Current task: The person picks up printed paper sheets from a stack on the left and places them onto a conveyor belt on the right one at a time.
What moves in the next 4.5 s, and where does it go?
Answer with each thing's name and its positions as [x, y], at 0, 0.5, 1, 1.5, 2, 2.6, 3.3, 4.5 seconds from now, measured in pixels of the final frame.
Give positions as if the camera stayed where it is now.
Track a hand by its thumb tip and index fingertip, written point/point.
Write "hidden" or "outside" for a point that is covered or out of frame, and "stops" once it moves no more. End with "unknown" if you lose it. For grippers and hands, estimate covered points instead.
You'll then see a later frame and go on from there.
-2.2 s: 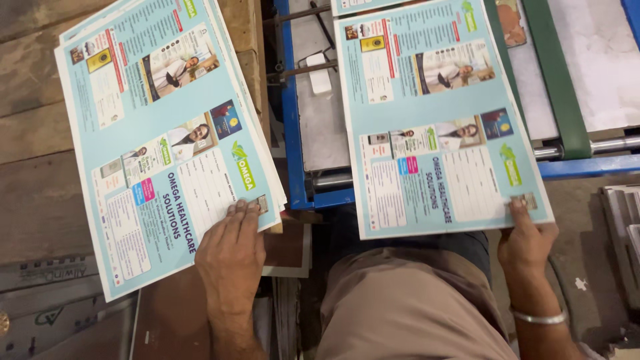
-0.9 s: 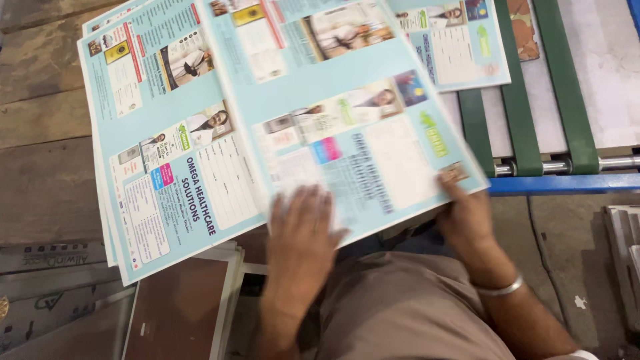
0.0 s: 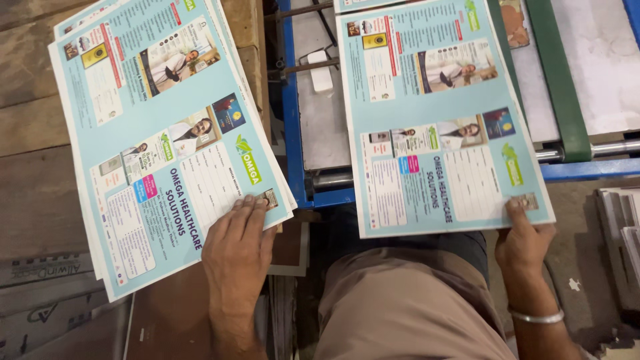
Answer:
light blue printed sheet: [440, 115] [418, 62] [418, 62] [418, 62] [418, 62] hidden hidden hidden
light blue printed sheet: [165, 135] [160, 138] [240, 136] [410, 90] [438, 122] [433, 68] [427, 32] hidden
light blue printed sheet: hidden hidden [164, 130] [164, 130] [164, 130] [164, 130] [272, 122] [440, 103]
left hand: [272, 225]/[263, 201] [258, 231]/[248, 208] [361, 234]/[351, 204] [260, 223]/[250, 198] [268, 230]/[253, 203] [261, 234]/[252, 204] [374, 233]/[362, 198] [264, 212]/[247, 194]
right hand: [511, 202]/[518, 191] [472, 169]/[465, 162] [380, 231]/[360, 209] [504, 160]/[510, 144] [523, 215]/[530, 201] [495, 148]/[492, 140] [378, 213]/[362, 196] [513, 182]/[514, 173]

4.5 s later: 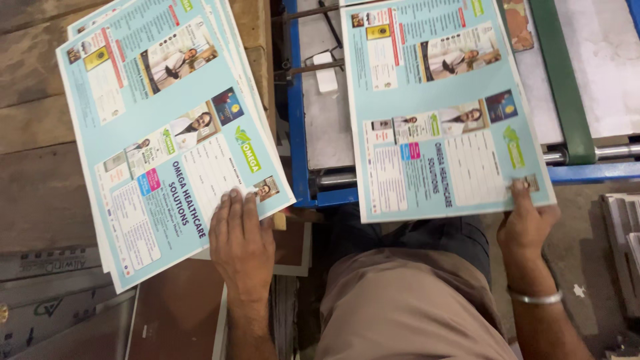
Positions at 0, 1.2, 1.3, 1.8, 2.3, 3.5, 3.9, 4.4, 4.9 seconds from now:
light blue printed sheet: [442, 105] [457, 58] hidden hidden hidden hidden hidden hidden hidden
light blue printed sheet: [168, 130] [364, 116] [402, 111] [432, 123] [435, 95] outside outside hidden hidden
light blue printed sheet: hidden [152, 164] [152, 164] [152, 164] [152, 164] [152, 164] [211, 106] [448, 56] [429, 50]
left hand: [265, 214]/[249, 195] [297, 224]/[258, 187] [279, 216]/[249, 179] [257, 196]/[246, 180] [273, 205]/[263, 185] [260, 241]/[243, 213] [288, 221]/[277, 180] [268, 226]/[254, 198] [268, 232]/[260, 207]
right hand: [517, 185]/[517, 176] [465, 164]/[474, 151] [498, 156]/[507, 146] [517, 210]/[526, 194] [504, 159]/[512, 146] [433, 64]/[457, 35] [364, 204]/[344, 176] [508, 140]/[521, 133] [487, 109]/[506, 106]

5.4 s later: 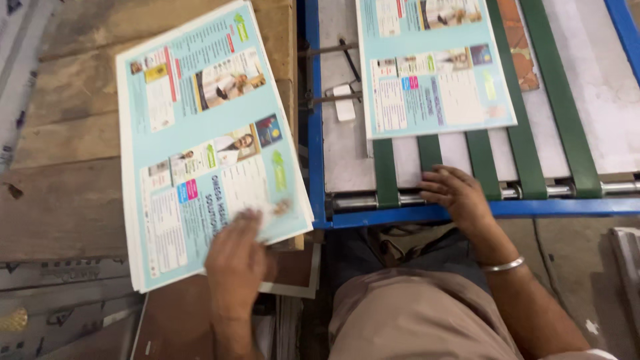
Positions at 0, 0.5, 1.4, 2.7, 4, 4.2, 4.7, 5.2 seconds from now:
light blue printed sheet: [208, 140] [333, 111] [448, 103] [442, 49] hidden hidden hidden hidden
light blue printed sheet: hidden [202, 131] [202, 131] [325, 119] [451, 68] [453, 56] [453, 56] hidden
light blue printed sheet: hidden hidden hidden [179, 135] [179, 135] [203, 128] [332, 110] [465, 116]
left hand: [259, 233]/[256, 212] [369, 239]/[348, 204] [282, 224]/[276, 200] [403, 250]/[387, 208] [294, 233]/[286, 205] [230, 215]/[228, 189] [382, 239]/[364, 201] [285, 215]/[285, 197]
right hand: [441, 170]/[433, 164] [437, 178]/[438, 170] [514, 171]/[525, 163] [421, 197]/[415, 193] [498, 151]/[489, 147] [471, 172]/[462, 164] [426, 188]/[426, 180] [533, 204]/[546, 190]

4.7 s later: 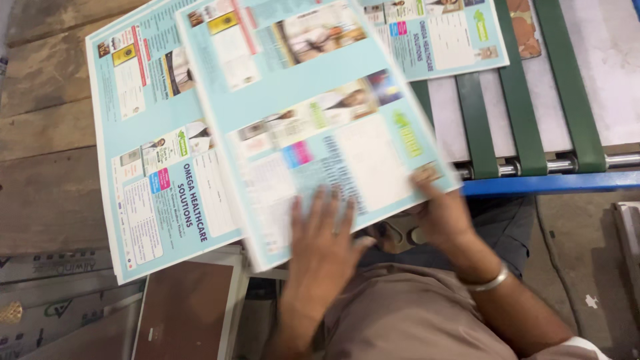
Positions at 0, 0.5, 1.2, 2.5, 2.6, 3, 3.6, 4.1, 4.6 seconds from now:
light blue printed sheet: [310, 105] [455, 102] [442, 78] hidden hidden hidden hidden hidden hidden
light blue printed sheet: [160, 135] [160, 135] [160, 135] [429, 86] [442, 95] [443, 117] [431, 54] stops
light blue printed sheet: hidden hidden hidden [185, 124] [185, 124] [185, 124] [185, 124] [259, 126] [428, 85]
left hand: [370, 240]/[349, 201] [268, 218]/[266, 201] [281, 224]/[260, 200] [281, 206]/[263, 181] [269, 200]/[261, 184] [269, 213]/[265, 196] [279, 225]/[267, 201] [348, 223]/[339, 188] [276, 213]/[263, 184]
right hand: [415, 181]/[416, 173] [528, 191]/[541, 176] [501, 144]/[508, 135] [521, 160]/[533, 143] [531, 172]/[545, 152] [522, 204]/[531, 190] [485, 151]/[476, 146] [390, 218]/[373, 196] [508, 157]/[519, 146]

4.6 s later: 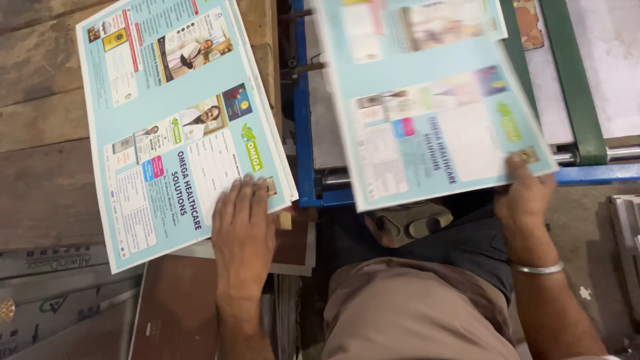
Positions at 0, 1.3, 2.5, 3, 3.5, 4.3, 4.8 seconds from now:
light blue printed sheet: [430, 80] [434, 51] hidden hidden hidden hidden hidden
light blue printed sheet: [178, 110] [162, 121] [440, 108] [447, 80] [488, 13] stops
light blue printed sheet: hidden [178, 114] [178, 114] [178, 114] [165, 115] [407, 83] [449, 118]
left hand: [273, 211]/[259, 182] [222, 220]/[225, 198] [267, 194]/[261, 181] [271, 206]/[264, 188] [230, 217]/[228, 188] [287, 208]/[266, 177] [271, 203]/[262, 184]
right hand: [510, 154]/[521, 143] [478, 165]/[466, 158] [526, 196]/[534, 181] [518, 156]/[524, 147] [474, 163]/[463, 155] [500, 153]/[505, 150] [525, 206]/[529, 195]

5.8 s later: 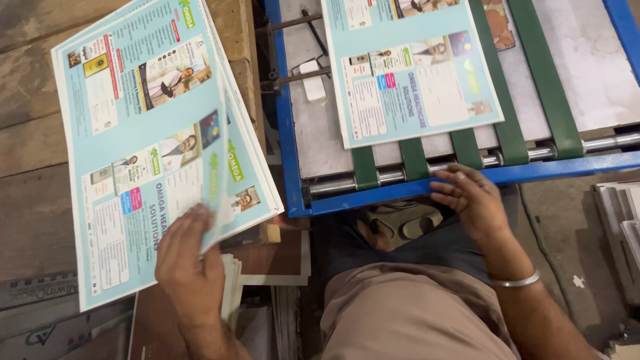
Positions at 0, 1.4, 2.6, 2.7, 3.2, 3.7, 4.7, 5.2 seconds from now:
light blue printed sheet: [142, 140] [425, 108] [417, 43] [417, 43] hidden hidden hidden hidden
light blue printed sheet: [245, 185] [245, 185] [277, 125] [288, 106] [434, 105] [424, 103] [409, 42] hidden
light blue printed sheet: hidden hidden [125, 152] [125, 152] [125, 152] [125, 152] [248, 120] [421, 90]
left hand: [212, 234]/[210, 206] [275, 229]/[249, 204] [372, 240]/[351, 202] [372, 251]/[345, 208] [251, 224]/[248, 203] [259, 235]/[252, 209] [341, 223]/[335, 197] [249, 227]/[244, 202]
right hand: [460, 172]/[447, 163] [508, 188]/[511, 177] [375, 219]/[361, 200] [391, 196]/[386, 181] [507, 184]/[519, 169] [497, 179]/[505, 166] [375, 222]/[358, 201] [505, 158]/[510, 150]

